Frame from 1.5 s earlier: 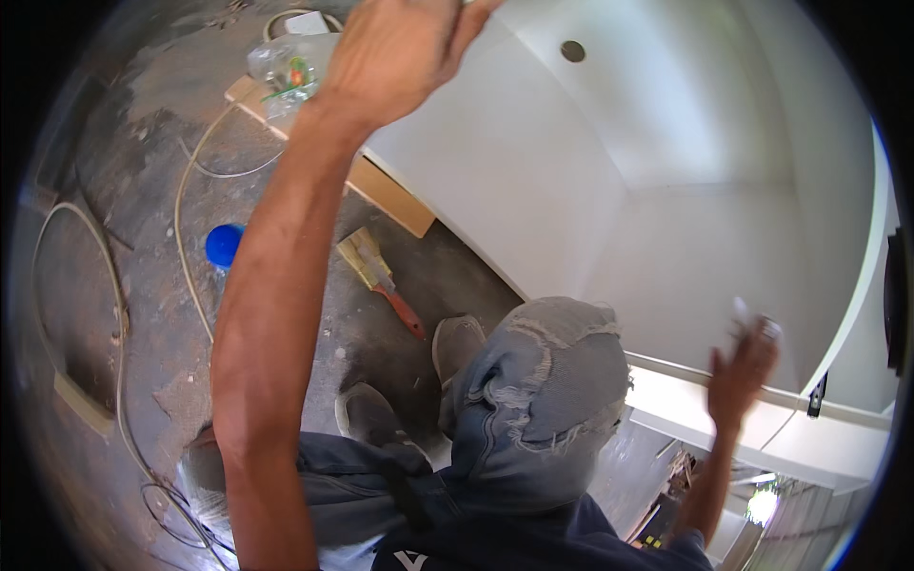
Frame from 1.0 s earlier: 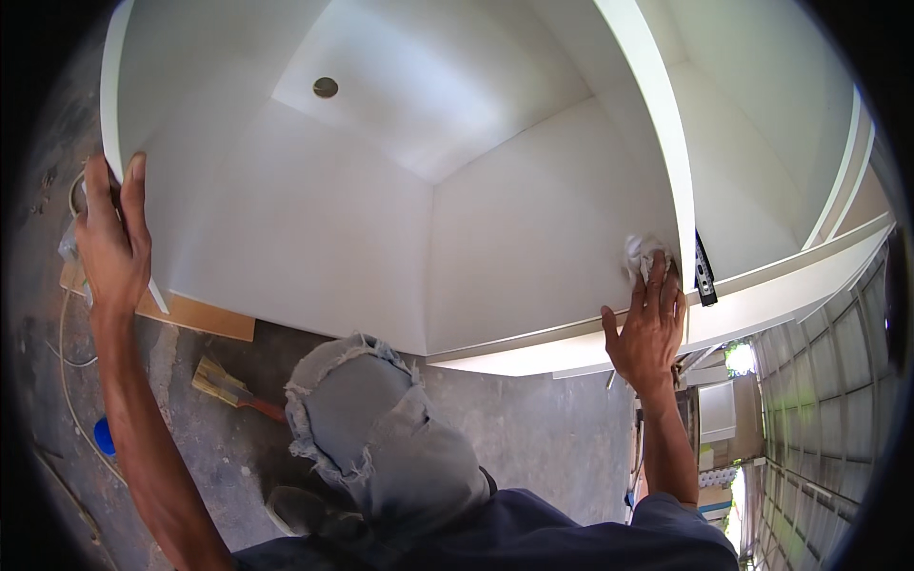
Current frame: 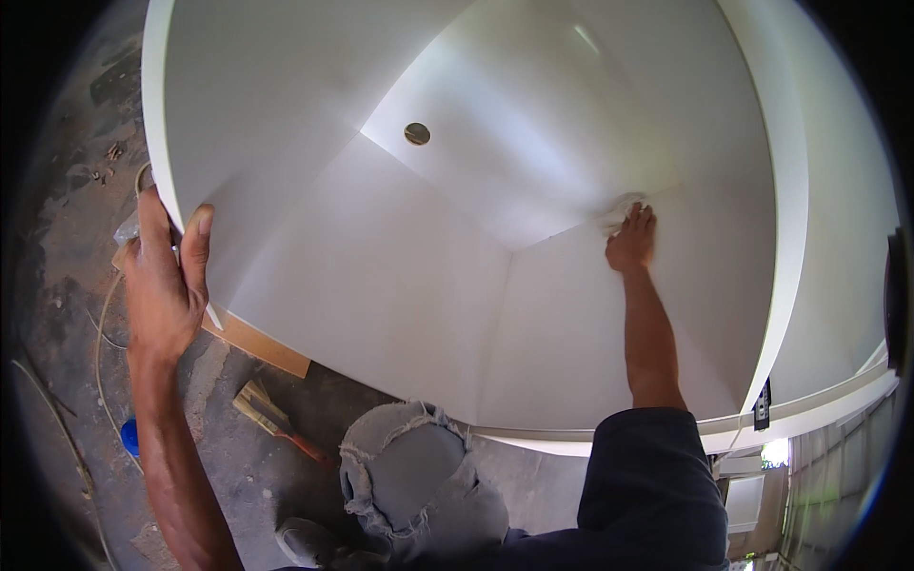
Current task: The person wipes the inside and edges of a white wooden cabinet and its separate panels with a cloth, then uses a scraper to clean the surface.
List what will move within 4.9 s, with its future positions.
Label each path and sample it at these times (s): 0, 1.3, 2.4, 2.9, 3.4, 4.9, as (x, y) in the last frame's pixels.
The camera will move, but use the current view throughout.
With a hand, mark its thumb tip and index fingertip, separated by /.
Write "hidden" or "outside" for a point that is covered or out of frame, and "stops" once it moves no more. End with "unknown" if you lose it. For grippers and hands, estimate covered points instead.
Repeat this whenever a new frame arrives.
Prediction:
white cleaning cloth: (621, 213) (514, 426) (197, 376) (118, 395) (186, 372) (186, 284)
left hand: (201, 209)/(181, 200) (169, 195)/(163, 154) (200, 334)/(195, 312) (107, 369)/(122, 372) (301, 516)/(222, 407) outside/(219, 442)
right hand: (614, 235)/(632, 213) (513, 450)/(518, 431) (247, 396)/(219, 362) (120, 447)/(128, 390) (180, 380)/(188, 366) (199, 281)/(178, 290)

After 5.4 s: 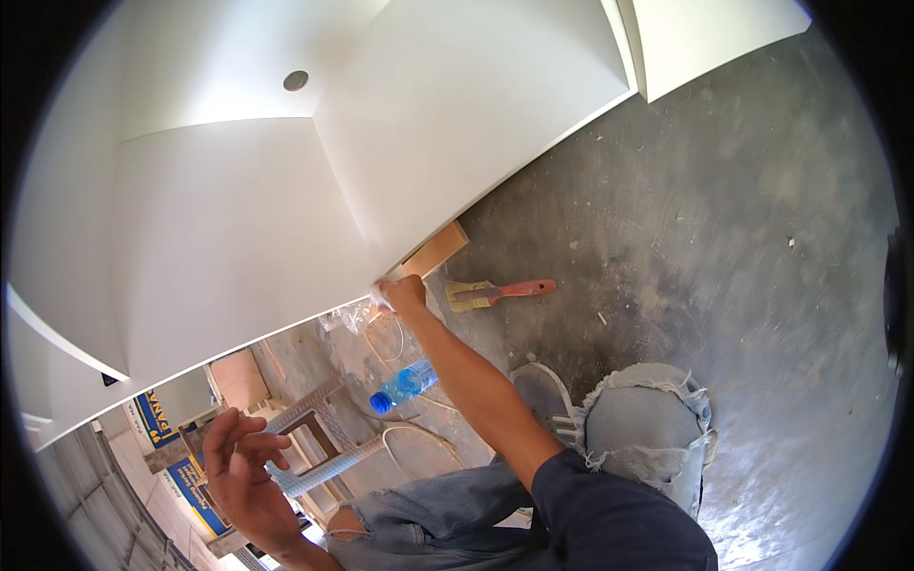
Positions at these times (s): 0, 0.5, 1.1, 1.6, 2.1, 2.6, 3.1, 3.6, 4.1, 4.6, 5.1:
white cleaning cloth: (381, 293) (400, 265) (561, 141) (660, 99) outside hidden hidden hidden hidden hidden hidden
left hand: (230, 456)/(229, 409) (273, 458)/(261, 405) (271, 481)/(250, 420) (278, 393)/(269, 341) (273, 256)/(290, 230) (348, 185)/(353, 177) (412, 120)/(418, 111) (452, 119)/(450, 109) unknown
right hand: (376, 280)/(385, 293) (389, 264)/(406, 259) (556, 129)/(552, 140) (640, 98)/(655, 76) outside unknown

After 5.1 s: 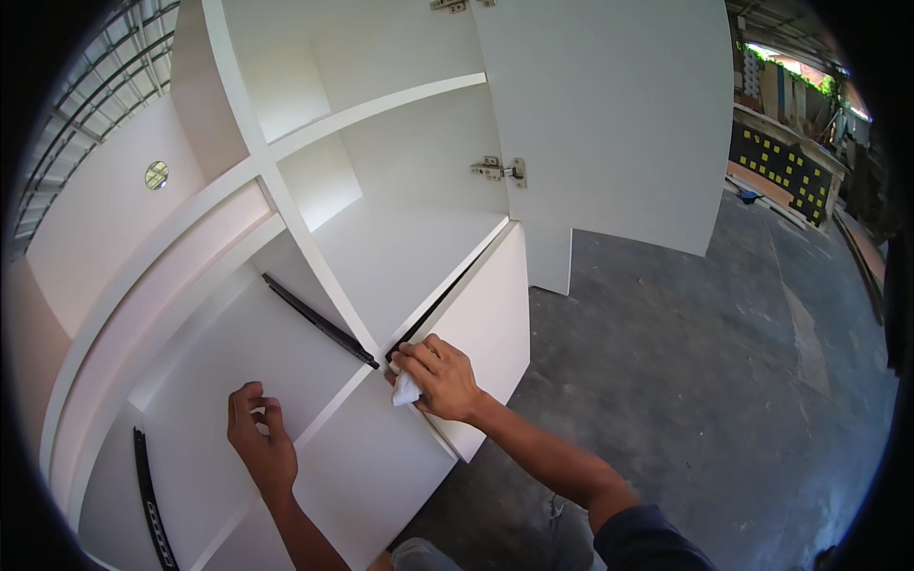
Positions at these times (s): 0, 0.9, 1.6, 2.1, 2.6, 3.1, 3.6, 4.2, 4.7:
white cleaning cloth: (406, 385) (704, 299) (532, 559) outside outside outside (511, 476) hidden hidden
blue plastic bottle: outside outside outside outside outside outside outside (498, 528) (491, 539)
short white cabinet door: (483, 328) (605, 303) stops
white plywood shelf panel: hidden (441, 377) (441, 377) (441, 377) (441, 377) (441, 377) (441, 377) (442, 376) (473, 403)
left hand: (269, 403)/(262, 388) (262, 398)/(260, 387) (263, 412)/(259, 396) (305, 529)/(285, 510) outside outside outside (505, 557)/(485, 557) (494, 558)/(473, 561)
right hand: (399, 381)/(396, 358) (690, 288)/(699, 268) (519, 561)/(524, 565) outside outside outside (509, 475)/(501, 461) (503, 446)/(467, 435) (571, 464)/(535, 459)

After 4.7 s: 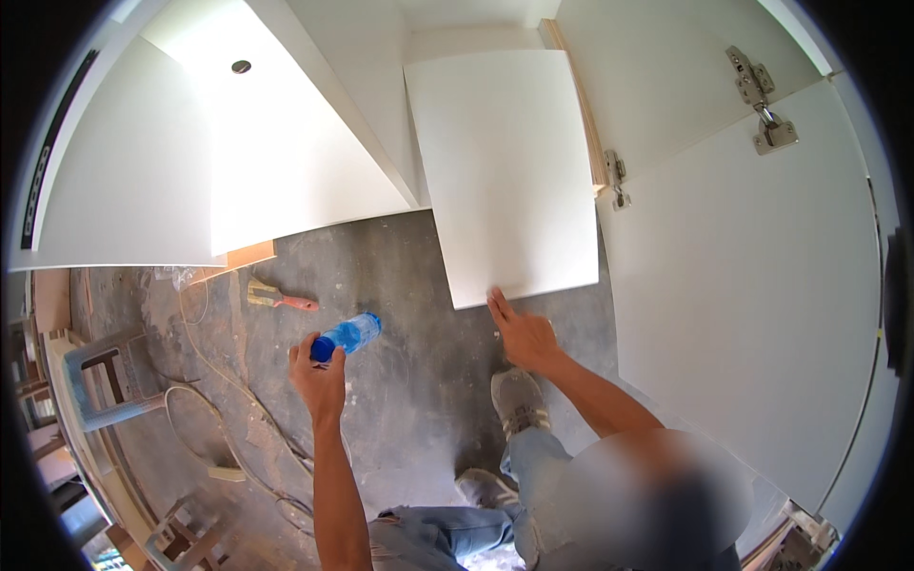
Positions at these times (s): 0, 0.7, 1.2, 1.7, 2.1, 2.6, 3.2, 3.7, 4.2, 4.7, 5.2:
white cleaning cloth: hidden (565, 327) (562, 327) (529, 338) (484, 319) (498, 325) (533, 330) (522, 328) (519, 354) (517, 373) (596, 328)
white plywood shelf panel: (503, 171) (508, 195) (509, 199) (505, 218) (502, 223) (500, 222) (506, 230) (509, 231) (507, 239) (511, 236) (515, 222)
left hand: (335, 353)/(317, 335) (344, 345)/(322, 330) (442, 332)/(414, 312) (448, 308)/(451, 292) (446, 308)/(452, 290) (448, 307)/(453, 290) (467, 316)/(440, 294) unknown
right hand: (510, 342)/(492, 295) (573, 311)/(596, 301) (579, 301)/(564, 301) (519, 338)/(526, 320) (493, 328)/(475, 311) (501, 330)/(505, 317) (522, 328)/(534, 309) (513, 321)/(519, 309) (512, 346)/(520, 342) (517, 359)/(519, 358) (612, 304)/(607, 306)

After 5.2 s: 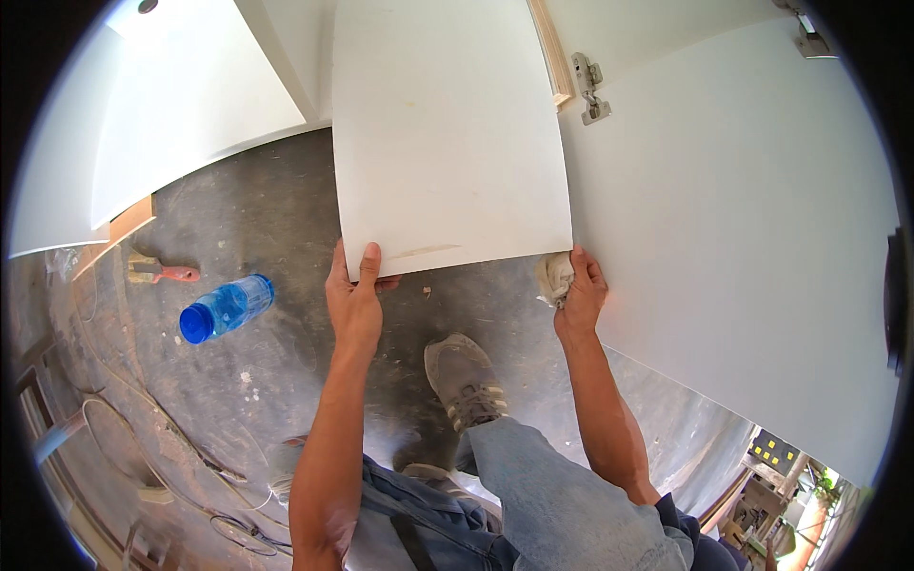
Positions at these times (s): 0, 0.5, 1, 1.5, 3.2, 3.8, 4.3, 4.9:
white cleaning cloth: (557, 278) (531, 286) (512, 276) (521, 305) hidden (548, 304) (543, 287) (529, 245)
white plywood shelf panel: (450, 131) (444, 125) (440, 132) (441, 154) (511, 354) (497, 216) (466, 140) (439, 159)
left hand: (371, 239)/(373, 235) (385, 252)/(369, 236) (384, 288)/(368, 267) (375, 304)/(350, 280) (340, 328)/(352, 295) (363, 317)/(353, 271) (364, 287)/(345, 212) (371, 249)/(340, 189)
right hand: (576, 248)/(569, 251) (548, 256)/(543, 264) (536, 240)/(551, 229) (544, 269)/(549, 270) (550, 279)/(567, 232) (554, 278)/(567, 244) (550, 238)/(553, 214) (520, 193)/(517, 177)

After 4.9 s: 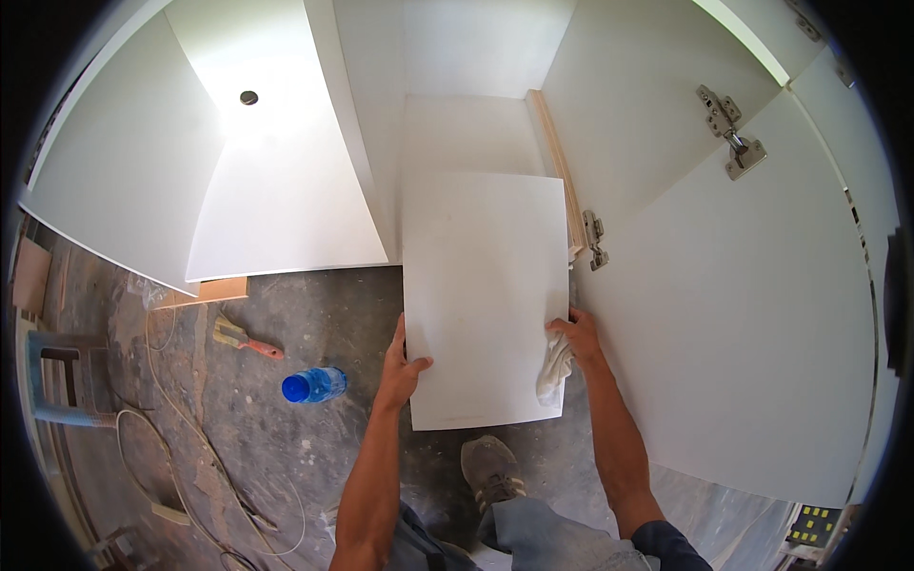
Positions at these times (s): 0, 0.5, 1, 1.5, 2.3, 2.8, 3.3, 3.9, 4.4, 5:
white cleaning cloth: (554, 367) (549, 380) (552, 439) (470, 405) (475, 418) (460, 376) (455, 376) (445, 390) stops
blue plastic bottle: (314, 385) (314, 385) (314, 385) (314, 385) (314, 385) (320, 381) (399, 438) (402, 457) (404, 458) (403, 434)
left hand: (429, 363)/(408, 313) (418, 369)/(402, 338) (423, 420)/(416, 405) (456, 417)/(459, 405) (394, 419)/(363, 427) (346, 375)/(320, 355) (418, 439)/(396, 406) (434, 453)/(399, 437) (433, 455)/(402, 440) (430, 442)/(405, 413)
right hand: (548, 325)/(547, 311) (553, 345)/(561, 332) (563, 406)/(572, 406) (481, 406)/(471, 383) (477, 415)/(468, 401) (476, 367)/(456, 357) (467, 368)/(453, 355) (458, 383)/(447, 372) (458, 385)/(446, 372) (473, 371)/(456, 367)

